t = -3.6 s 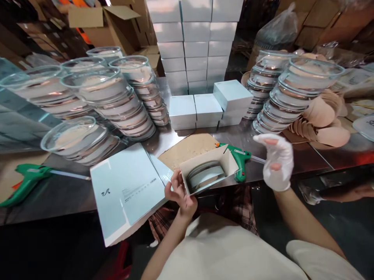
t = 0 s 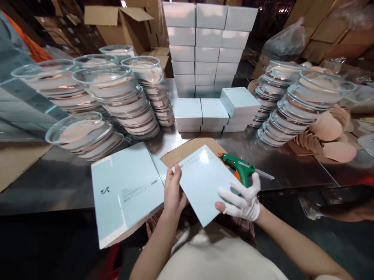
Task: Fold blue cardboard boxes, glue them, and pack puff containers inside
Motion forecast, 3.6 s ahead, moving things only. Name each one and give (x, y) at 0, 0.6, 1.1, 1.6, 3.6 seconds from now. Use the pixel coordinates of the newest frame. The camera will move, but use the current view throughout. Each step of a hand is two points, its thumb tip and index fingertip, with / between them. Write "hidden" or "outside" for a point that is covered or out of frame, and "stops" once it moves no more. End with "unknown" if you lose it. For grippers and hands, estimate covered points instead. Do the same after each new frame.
light blue cardboard box: (205, 184) (215, 102) (218, 105) stops
light blue cardboard box: (129, 191) (129, 191) (188, 195) (200, 221) (212, 207)
green hot glue gun: (241, 167) (241, 167) (241, 167) (241, 167) (239, 202)
left hand: (173, 166)/(177, 162) (111, 186)/(85, 179) (165, 199)/(157, 186) (190, 217)/(193, 201) (206, 192)/(200, 185)
right hand: (218, 208)/(216, 212) (216, 117)/(217, 102) (221, 180)/(217, 167) unknown

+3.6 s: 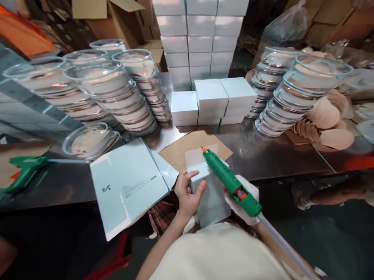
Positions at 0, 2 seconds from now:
light blue cardboard box: (209, 193) (179, 184)
green hot glue gun: (234, 187) (239, 155)
left hand: (202, 179)/(197, 173) (152, 183)/(149, 181)

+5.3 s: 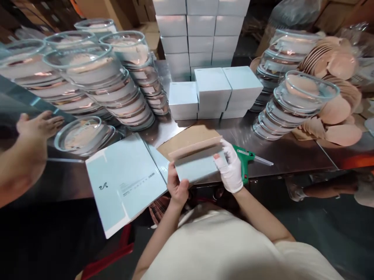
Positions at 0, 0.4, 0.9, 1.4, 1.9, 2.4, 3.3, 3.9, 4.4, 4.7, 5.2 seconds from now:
light blue cardboard box: (199, 163) (200, 162) (206, 186) (211, 187) (207, 188) (204, 190) (184, 179) (180, 86) stops
light blue cardboard box: (126, 182) (126, 182) (126, 182) (126, 182) (126, 182) (126, 182) (126, 182) (126, 182) (140, 173) (196, 191) (204, 206)
green hot glue gun: (244, 157) (240, 156) (247, 151) (228, 191) (251, 171) (229, 156) (232, 158) stops
left hand: (185, 181)/(176, 167) (192, 186)/(188, 165) (195, 185)/(189, 175) (206, 182)/(200, 173) (201, 182)/(195, 174) (193, 185)/(188, 176) (163, 164)/(161, 164) (94, 184)/(73, 176) (130, 184)/(117, 177) (186, 195)/(188, 183) (191, 215)/(191, 194)
right hand: (216, 156)/(213, 150) (240, 156)/(240, 161) (244, 161)/(248, 164) (222, 193)/(229, 197) (238, 180)/(243, 181) (226, 159)/(227, 156) (209, 197)/(211, 175) (181, 96)/(176, 83) (197, 155)/(190, 139) (212, 176)/(208, 166) (235, 196)/(223, 188)

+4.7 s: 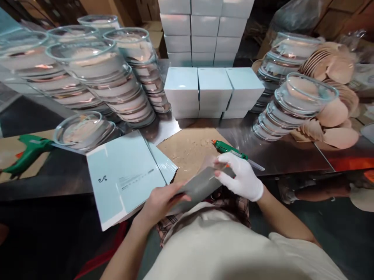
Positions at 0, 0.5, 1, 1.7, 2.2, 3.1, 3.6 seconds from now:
light blue cardboard box: (198, 187) (204, 202) (203, 182) (201, 188) (207, 187) (203, 186) (202, 193)
green hot glue gun: (230, 152) (230, 152) (230, 152) (233, 156) (248, 172) (233, 152) (231, 152)
left hand: (187, 191)/(188, 180) (191, 211)/(191, 191) (187, 206)/(187, 184) (190, 188)/(186, 179) (201, 177)/(196, 170) (192, 181)/(188, 173) (184, 181)/(168, 166)
right hand: (213, 172)/(210, 162) (236, 193)/(224, 186) (216, 182)/(213, 174) (231, 165)/(236, 166) (230, 181)/(232, 177) (232, 153)/(232, 165) (233, 175)/(211, 163)

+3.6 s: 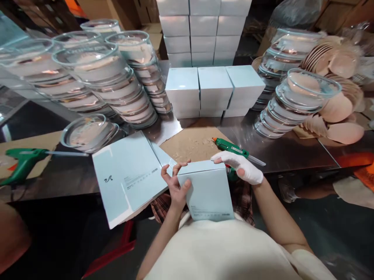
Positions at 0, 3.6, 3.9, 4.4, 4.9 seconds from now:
light blue cardboard box: (206, 191) (201, 161) (203, 162) (207, 184) (212, 182)
green hot glue gun: (233, 150) (233, 150) (237, 155) (245, 149) (248, 151)
left hand: (187, 180)/(171, 165) (191, 176)/(180, 165) (199, 188)/(191, 167) (192, 177)/(188, 171) (207, 175)/(202, 169)
right hand: (235, 172)/(213, 161) (217, 153)/(223, 141) (240, 153)/(237, 156) (236, 158)/(240, 162) unknown

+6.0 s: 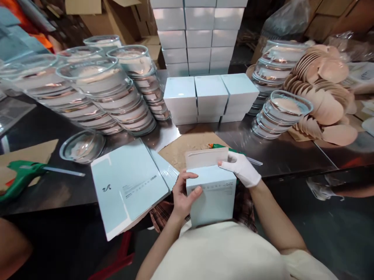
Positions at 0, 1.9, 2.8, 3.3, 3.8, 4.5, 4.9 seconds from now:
light blue cardboard box: (211, 193) (244, 78) stops
light blue cardboard box: (130, 186) (131, 183) (185, 206) (190, 213) (207, 183) (205, 191) (204, 195)
green hot glue gun: (225, 150) (225, 150) (225, 150) (225, 150) (225, 150) (232, 158) (244, 152)
left hand: (198, 187)/(194, 180) (109, 180)/(103, 183) (179, 197)/(179, 190) (197, 232)/(198, 198) (202, 210)/(193, 194) (197, 197)/(193, 188) (196, 186)/(192, 180)
right hand: (219, 162)/(217, 156) (283, 47)/(279, 52) (211, 193)/(210, 188) (226, 207)/(214, 214) (226, 198)/(220, 171) (231, 172)/(237, 171) (236, 167)/(242, 162)

